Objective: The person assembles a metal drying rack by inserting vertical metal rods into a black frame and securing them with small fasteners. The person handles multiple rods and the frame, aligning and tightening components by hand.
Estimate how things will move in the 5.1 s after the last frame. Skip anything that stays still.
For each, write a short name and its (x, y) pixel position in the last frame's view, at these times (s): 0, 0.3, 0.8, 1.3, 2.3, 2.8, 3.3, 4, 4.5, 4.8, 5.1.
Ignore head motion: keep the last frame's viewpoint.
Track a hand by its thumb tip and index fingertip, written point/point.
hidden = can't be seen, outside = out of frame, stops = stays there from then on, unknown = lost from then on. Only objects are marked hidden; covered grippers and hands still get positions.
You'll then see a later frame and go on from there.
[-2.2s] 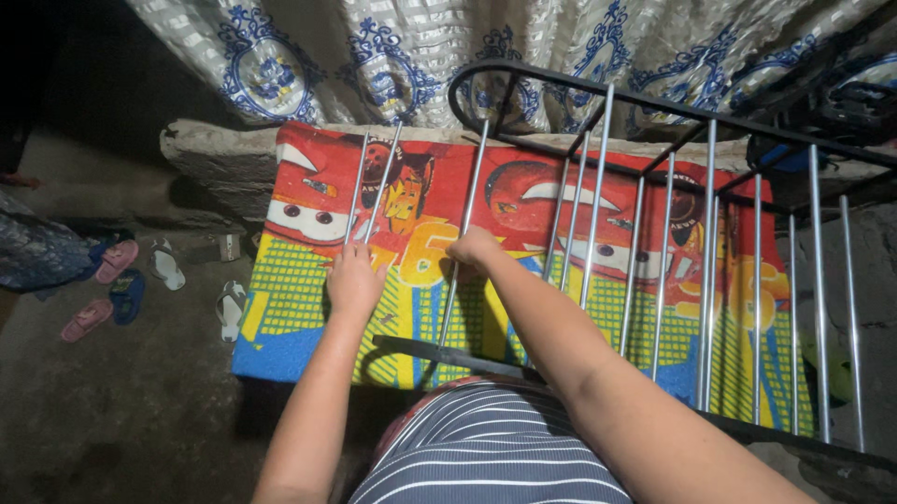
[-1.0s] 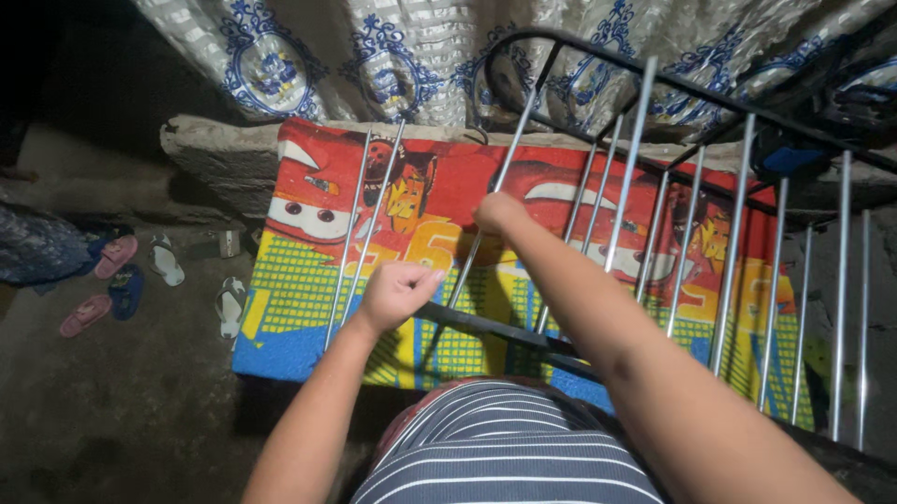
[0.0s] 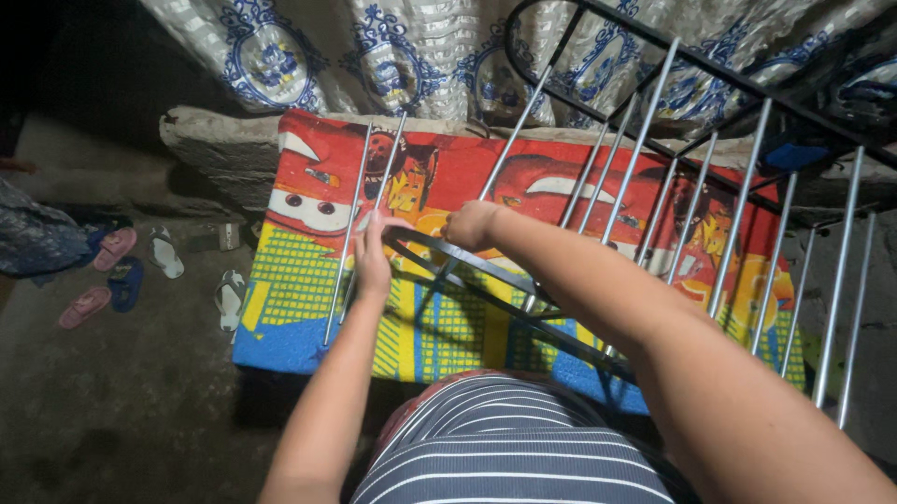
black metal rack frame with silver bars: (680, 224) (676, 225) (675, 225) (680, 226) (677, 223) (677, 224) (679, 227) (668, 227) (680, 220) (696, 205) (707, 178)
silver metal rod: (496, 171) (497, 167) (509, 160) (503, 155) (494, 176) (498, 177) (489, 179) (505, 150) (509, 138) (500, 119) (502, 79)
left hand: (370, 214)/(401, 225) (389, 241)/(413, 253) (395, 243)/(416, 250) (386, 245)/(407, 257) (386, 226)/(408, 243) (380, 225)/(405, 244) (372, 233)/(401, 257) (389, 246)/(402, 262) (388, 234)/(403, 254) (391, 224)/(405, 244) (399, 193)/(409, 213)
right hand: (455, 242)/(454, 239) (459, 246)/(454, 243) (460, 263)/(452, 264) (454, 263)/(446, 266) (443, 251)/(456, 249) (446, 254)/(456, 245) (460, 172)/(481, 153) (520, 111)/(497, 144) (523, 95)/(495, 131) (514, 65)/(492, 106) (518, 7)/(496, 54)

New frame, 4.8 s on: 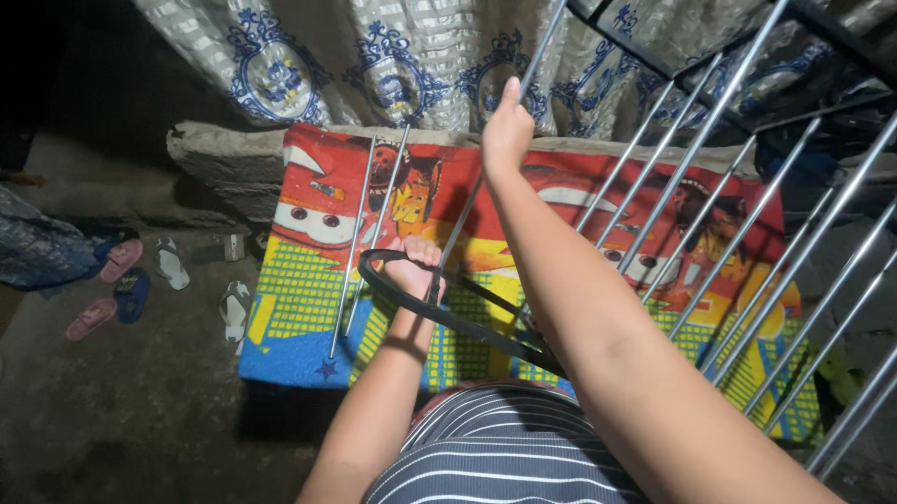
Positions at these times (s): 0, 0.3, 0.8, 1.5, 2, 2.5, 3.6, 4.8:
black metal rack frame with silver bars: (701, 217) (711, 191) (702, 144) (673, 151) (675, 156) (678, 160) (657, 200) (663, 222)
silver metal rod: (502, 133) (503, 94) (475, 60) (478, 96) (482, 95) (484, 92) (485, 157) (477, 176)
left hand: (395, 238)/(409, 258) (402, 207)/(413, 227) (392, 193)/(411, 210) (388, 224)/(407, 243) (390, 221)/(407, 239) (389, 220)/(406, 239) (398, 268)/(408, 279) (390, 277)/(405, 290)
right hand: (514, 80)/(494, 121) (517, 25)/(497, 70) outside/(472, 16) (474, 64)/(471, 83) (476, 62)/(474, 87) (479, 59)/(471, 92) (474, 140)/(473, 156) (455, 182)/(461, 194)

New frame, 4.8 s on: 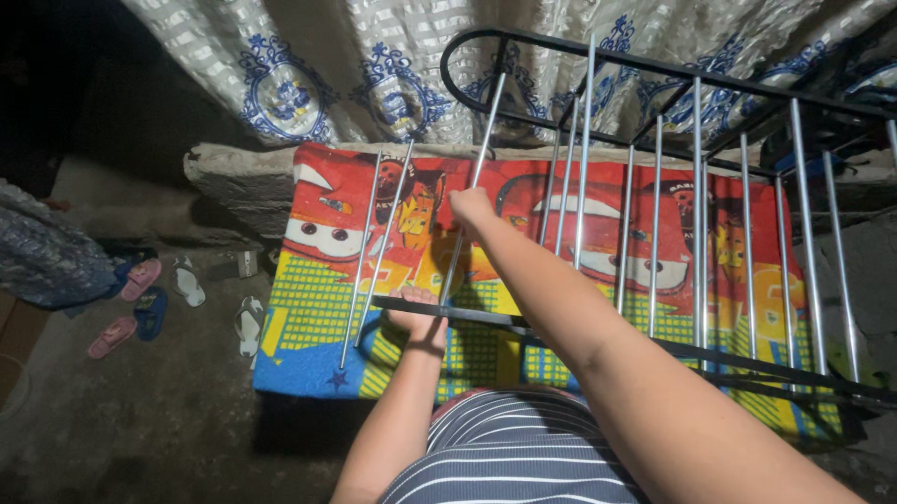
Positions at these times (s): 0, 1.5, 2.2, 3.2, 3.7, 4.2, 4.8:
silver metal rod: (474, 186) (480, 180) (478, 204) (478, 203) (486, 203) stops
left hand: (392, 288)/(406, 301) (401, 288)/(413, 300) (401, 286)/(416, 277) (416, 236)/(423, 261) (441, 237)/(447, 259) (453, 242)/(461, 263) (451, 251)/(461, 270)
right hand: (452, 193)/(459, 205) (462, 231)/(470, 229) (434, 266)/(430, 271) (453, 273)/(467, 269) (476, 239)/(451, 265) (487, 243)/(482, 268) (488, 235)/(474, 246)

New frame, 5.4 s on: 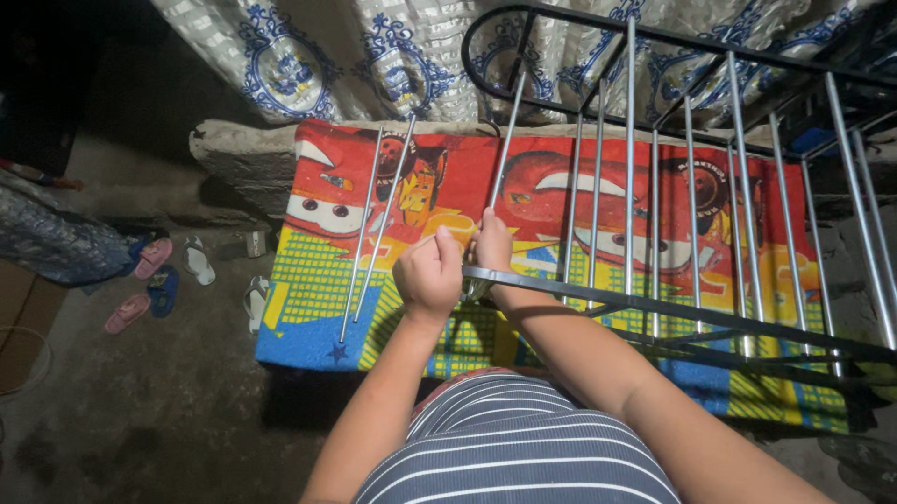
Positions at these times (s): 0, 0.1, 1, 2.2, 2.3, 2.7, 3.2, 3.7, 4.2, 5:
silver metal rod: (498, 175) (495, 179) (494, 190) (494, 190) (495, 188) (488, 193) (489, 190) (497, 186) (495, 182) (492, 195)
right hand: (491, 210)/(480, 225) (486, 212)/(474, 221) (494, 220)/(480, 237) (484, 222)/(475, 231) (484, 221)/(476, 229) (475, 225)/(465, 234) (464, 229)/(460, 244) (487, 216)/(481, 239) (478, 224)/(473, 234) (473, 233)/(464, 246)

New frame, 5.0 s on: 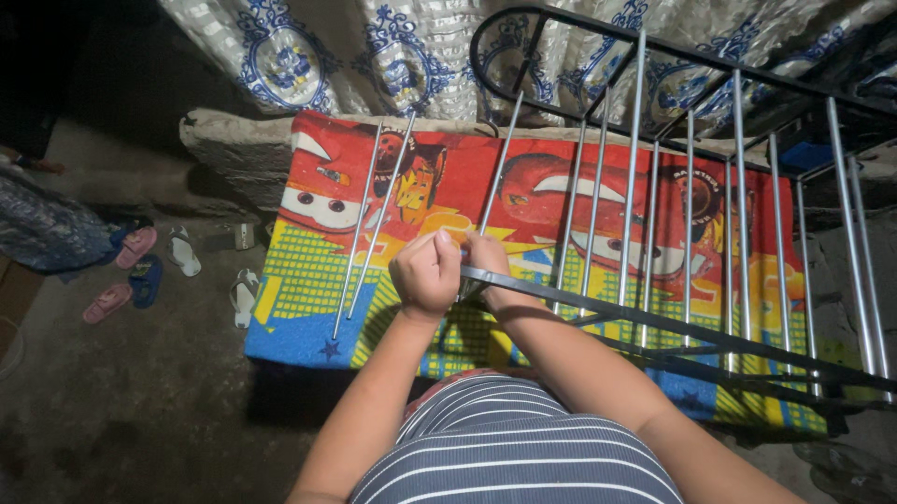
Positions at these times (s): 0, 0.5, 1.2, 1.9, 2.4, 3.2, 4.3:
black metal rack frame with silver bars: (684, 207) (688, 207) (686, 206) (686, 204) (693, 201) (701, 197) (699, 186)
silver metal rod: (491, 196) (496, 194) (496, 195) (500, 186) (504, 191) (510, 180) (502, 177)
left hand: (444, 231)/(453, 251) (456, 238)/(463, 260) (450, 233)/(459, 252) (456, 238)/(466, 255) (465, 241)/(463, 261) (476, 274)/(457, 257) (512, 254)/(509, 231)
right hand: (469, 233)/(460, 246) (491, 216)/(480, 241) (477, 226)/(473, 238) (498, 206)/(490, 233) (488, 224)/(486, 228) (502, 205)/(494, 218) (498, 187)/(492, 206)

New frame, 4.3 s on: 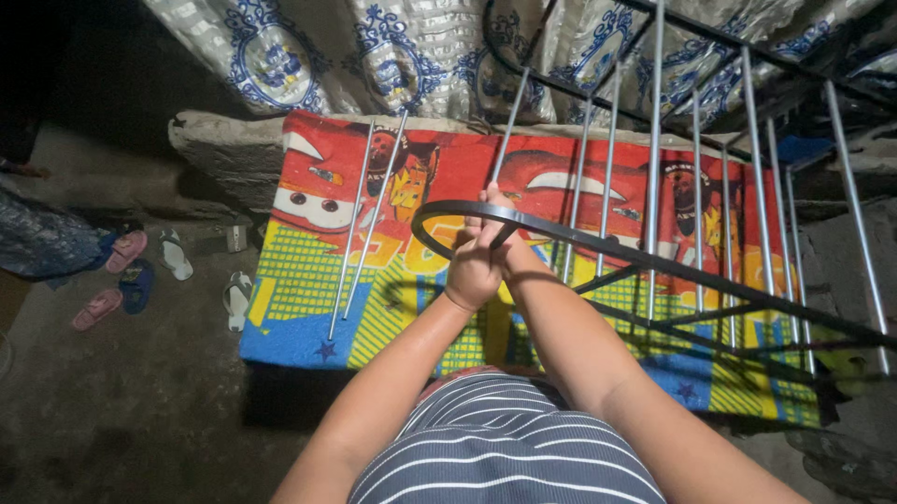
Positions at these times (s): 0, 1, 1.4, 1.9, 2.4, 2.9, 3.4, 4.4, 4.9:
black metal rack frame with silver bars: (690, 175) (676, 174) (672, 171) (681, 161) (683, 161) (686, 163) stops
silver metal rod: (496, 171) (487, 174) (489, 163) (489, 154) (489, 152) (488, 150) (490, 146) (490, 148) (499, 135)
left hand: (507, 243)/(504, 221) (497, 247)/(492, 225) (494, 244)/(486, 229) (486, 232)/(482, 225) (491, 222)/(486, 224) (494, 224)/(490, 223) (491, 219)/(485, 219) (491, 224)/(488, 219) (452, 235)/(433, 225)
right hand: (492, 182)/(487, 200) (482, 186)/(468, 200) (484, 182)/(474, 193) (470, 184)/(467, 195) (477, 168)/(471, 190) (477, 170)/(475, 186) (478, 170)/(472, 186) (476, 174)/(473, 185) (494, 159)/(483, 174)

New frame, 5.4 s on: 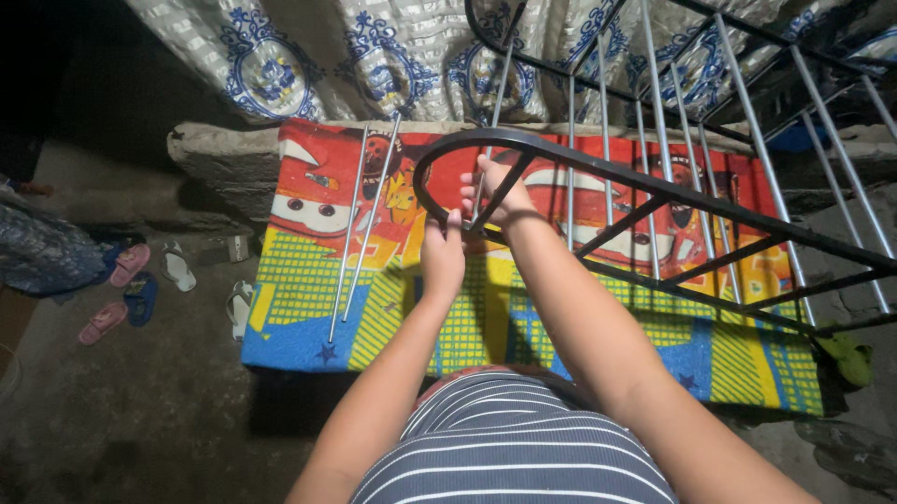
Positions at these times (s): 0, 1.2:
left hand: (456, 212)/(457, 218) (476, 211)/(490, 225)

